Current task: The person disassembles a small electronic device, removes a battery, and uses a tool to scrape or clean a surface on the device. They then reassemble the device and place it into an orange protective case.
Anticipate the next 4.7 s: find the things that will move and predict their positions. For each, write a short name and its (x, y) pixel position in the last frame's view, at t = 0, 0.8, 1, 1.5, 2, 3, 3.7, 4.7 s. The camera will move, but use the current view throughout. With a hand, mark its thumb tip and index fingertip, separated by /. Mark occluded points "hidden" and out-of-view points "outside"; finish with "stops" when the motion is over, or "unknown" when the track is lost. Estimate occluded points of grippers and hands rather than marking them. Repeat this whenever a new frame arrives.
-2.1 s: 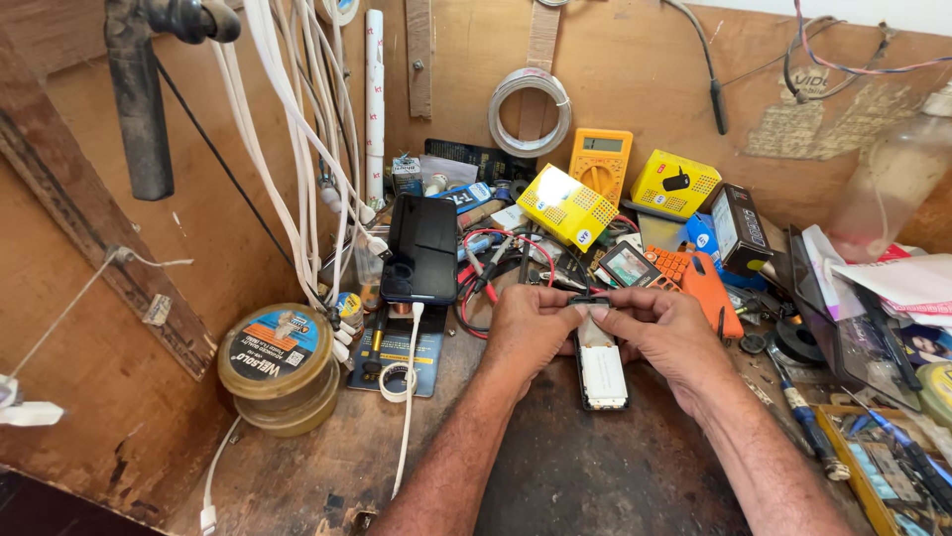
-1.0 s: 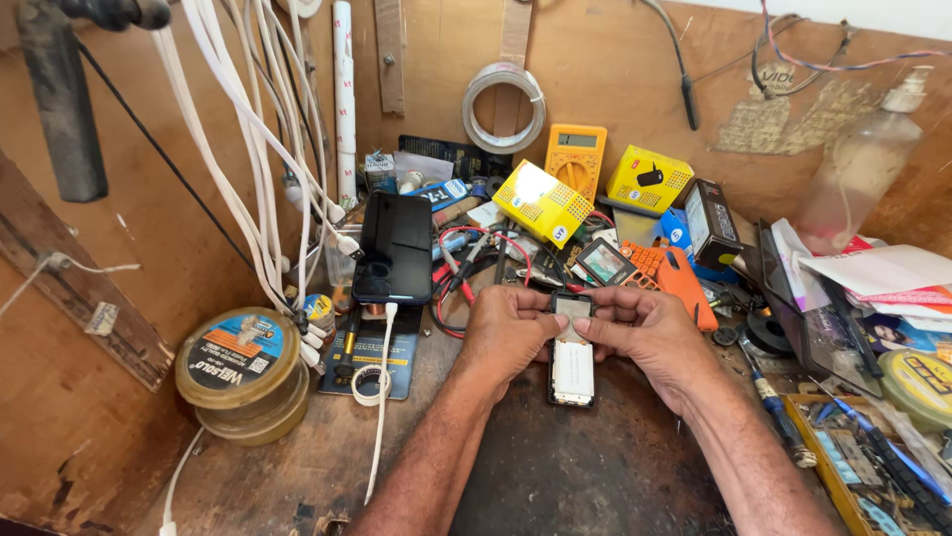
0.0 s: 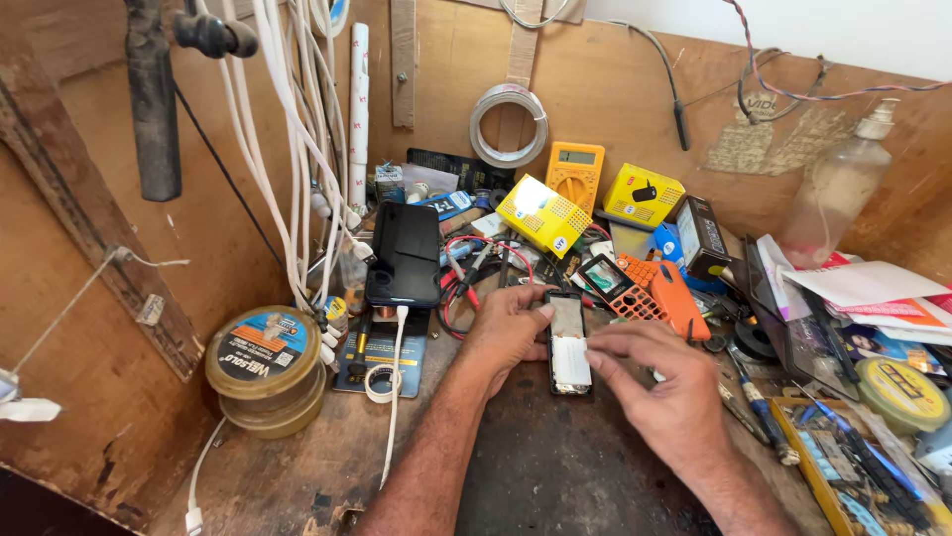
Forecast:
opened black feature phone with screen and circuit board: (568, 342) (566, 345) (565, 344) (565, 345) (569, 349) (569, 346) (565, 344) (559, 322)
left hand: (553, 307)/(565, 295) (552, 307)/(563, 296) (551, 308)/(564, 299) (552, 308)/(564, 298) (551, 307)/(563, 296) (548, 299)/(566, 296) (558, 302)/(557, 301) (543, 285)/(546, 280)
right hand: (594, 361)/(596, 342) (571, 389)/(575, 346) (571, 388)/(577, 331) (574, 378)/(581, 318) (594, 303)/(599, 296) (589, 307)/(584, 288) (589, 307)/(591, 287) (585, 332)/(578, 332)

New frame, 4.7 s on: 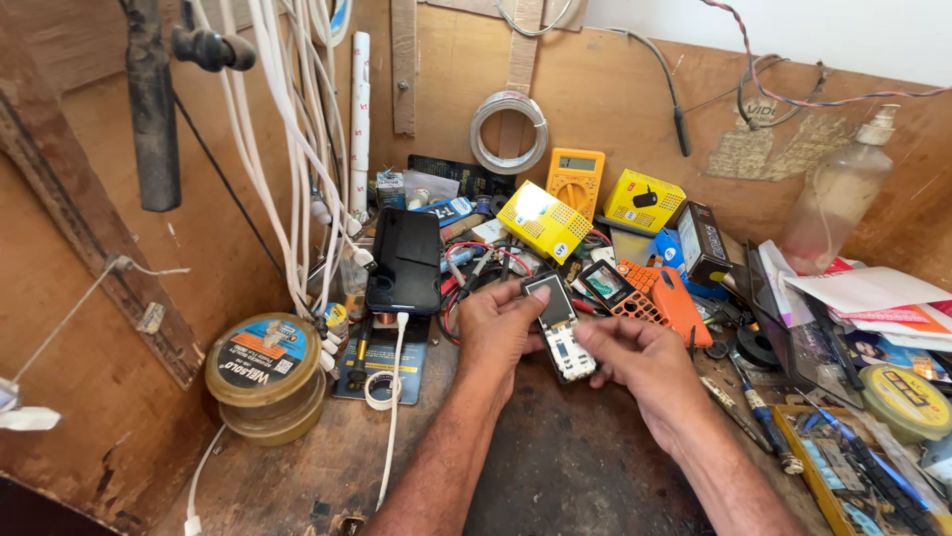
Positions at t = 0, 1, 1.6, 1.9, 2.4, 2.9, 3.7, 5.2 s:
opened black feature phone with screen and circuit board: (559, 326) (567, 324) (548, 305) (546, 309) (549, 307) (569, 292) (579, 308) (586, 307)
left hand: (543, 290)/(546, 284) (573, 332)/(568, 300) (570, 310)/(558, 287) (568, 310)/(565, 292) (563, 312)/(560, 292) (567, 309)/(566, 301) (576, 311)/(577, 317) (562, 302)/(570, 300)
right hand: (586, 336)/(579, 337) (586, 331)/(583, 333) (581, 337)/(575, 332) (575, 340)/(570, 338) (583, 335)/(574, 329) (598, 323)/(588, 320) (594, 319)/(589, 314) (599, 318)/(593, 312)

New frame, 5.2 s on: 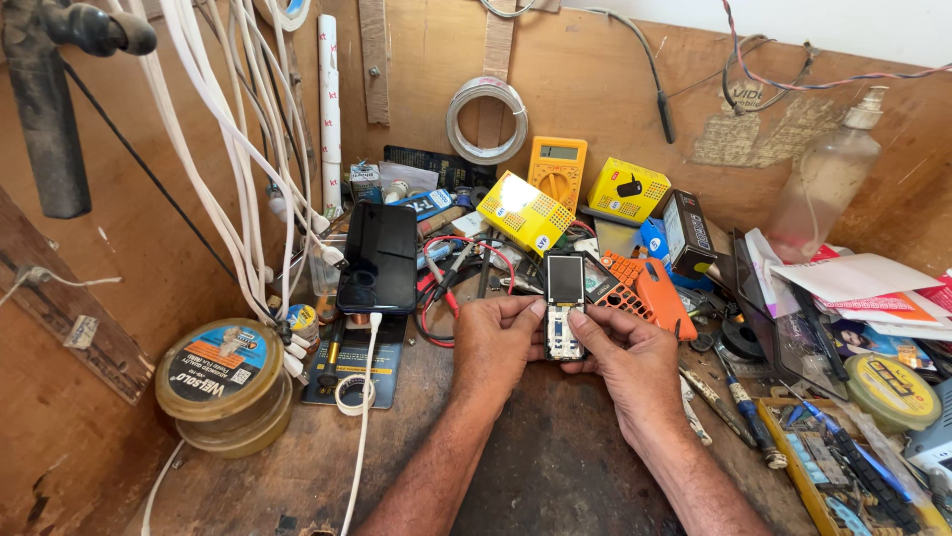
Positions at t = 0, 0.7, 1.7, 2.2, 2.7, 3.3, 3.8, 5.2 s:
opened black feature phone with screen and circuit board: (565, 307) (564, 308) (560, 310) (562, 297) (560, 302) (578, 314) (570, 330) (558, 327)
left hand: (540, 303)/(549, 300) (550, 312)/(549, 305) (562, 327)/(555, 321) (571, 324)/(558, 299) (564, 326)/(560, 307) (583, 333)/(582, 317) (580, 328)/(557, 330) (941, 531)/outside
right hand: (578, 319)/(573, 312) (577, 320)/(572, 312) (574, 321)/(566, 318) (583, 325)/(577, 312) (579, 328)/(575, 318) (645, 318)/(649, 303) (756, 367)/(754, 352) outside

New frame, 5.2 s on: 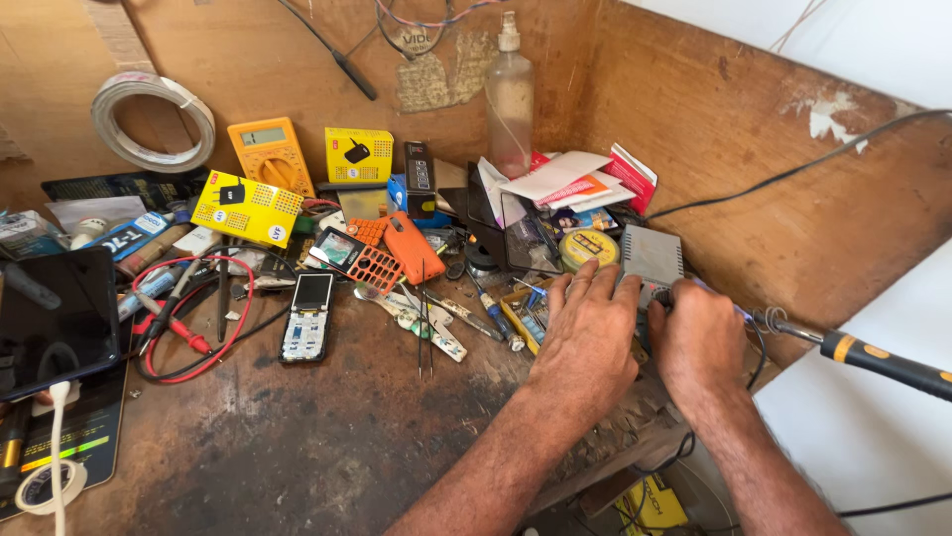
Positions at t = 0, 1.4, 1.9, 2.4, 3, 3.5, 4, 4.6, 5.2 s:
opened black feature phone with screen and circuit board: (308, 316) (308, 316) (308, 316) (308, 316) (308, 320) (315, 345) (297, 344) stops
left hand: (611, 343)/(629, 277) (601, 344)/(617, 286) (593, 344)/(604, 289) (501, 321)/(501, 257) (320, 350)/(254, 305) (316, 396)/(271, 341) (290, 405)/(251, 332) (307, 402)/(297, 353) (307, 401)/(299, 354)
right hand: (655, 307)/(675, 313) (638, 295)/(655, 291) (649, 292)/(655, 287) (568, 273)/(580, 259) (357, 302)/(358, 287) (353, 340)/(344, 305) (360, 333)/(352, 304) (332, 349)/(319, 329) (331, 349)/(320, 329)

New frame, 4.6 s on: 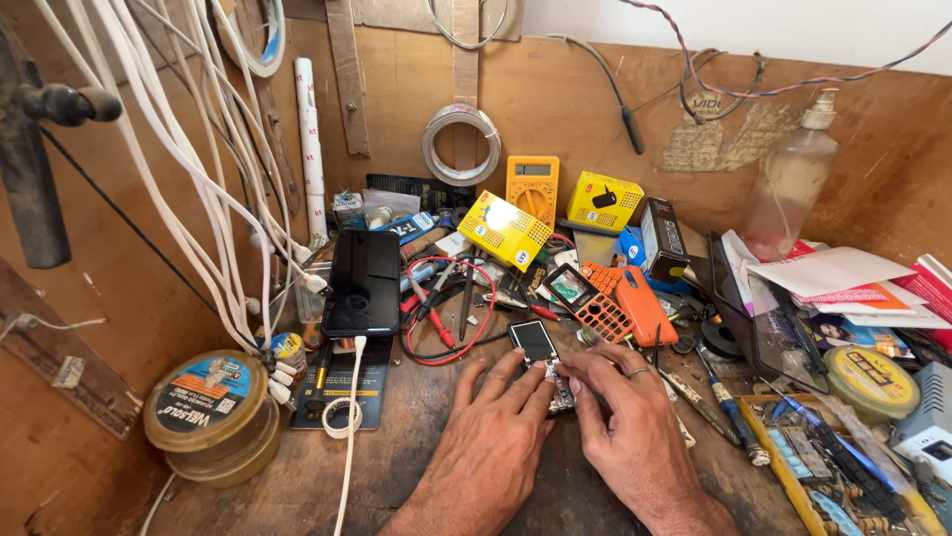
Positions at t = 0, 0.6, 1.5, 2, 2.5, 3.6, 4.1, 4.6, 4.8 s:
orange phone front housing with black screen frame: (589, 302) (589, 302) (589, 302) (589, 302) (589, 302) (584, 297) (548, 281) (511, 291) (514, 292)
thin black tweezers: (656, 351) (656, 351) hidden hidden (651, 373) hidden hidden (613, 417) (613, 417)
left hand: (545, 425)/(545, 376) (544, 423)/(545, 377) (503, 308)/(509, 270) (471, 309)/(472, 273) (479, 318)/(481, 292) (497, 314)/(502, 290) (553, 290)/(517, 261) (495, 276)/(525, 274) (487, 280)/(518, 266)
right hand: (577, 385)/(571, 361) (578, 385)/(571, 361) (615, 366)/(618, 343) (595, 347)/(600, 325) (628, 353)/(632, 337) (589, 324)/(612, 287) (573, 304)/(580, 292) (588, 279)/(607, 251) (589, 293)/(611, 269)

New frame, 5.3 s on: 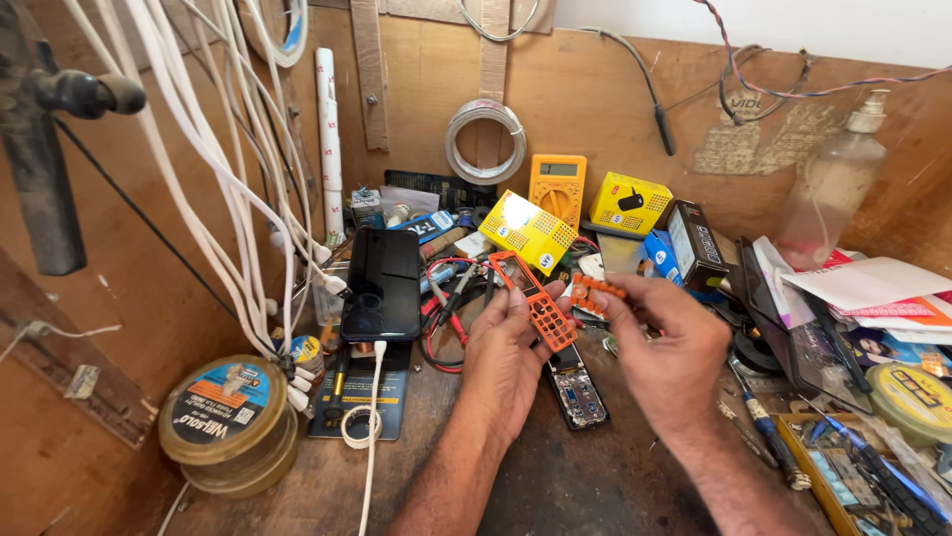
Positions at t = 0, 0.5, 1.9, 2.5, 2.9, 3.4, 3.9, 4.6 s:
orange phone front housing with black screen frame: (533, 301) (516, 296) (553, 293) (558, 299) (560, 290) (564, 289) (564, 296) (562, 282)
orange rubber keypad: (595, 296) (539, 313) (564, 321) (565, 330) (567, 319) (568, 319) (568, 325) (568, 313)
left hand: (514, 289)/(536, 274) (501, 286)/(528, 273) (543, 308)/(547, 297) (543, 314)/(546, 310) (545, 309)/(549, 297) (556, 323)/(556, 316) stops
right hand: (605, 298)/(610, 276) (569, 339)/(553, 316) (583, 312)/(575, 306) (591, 313)/(578, 310) (589, 313)/(581, 309) (592, 315)/(584, 312) (596, 312)/(586, 308) (593, 317)/(587, 317)

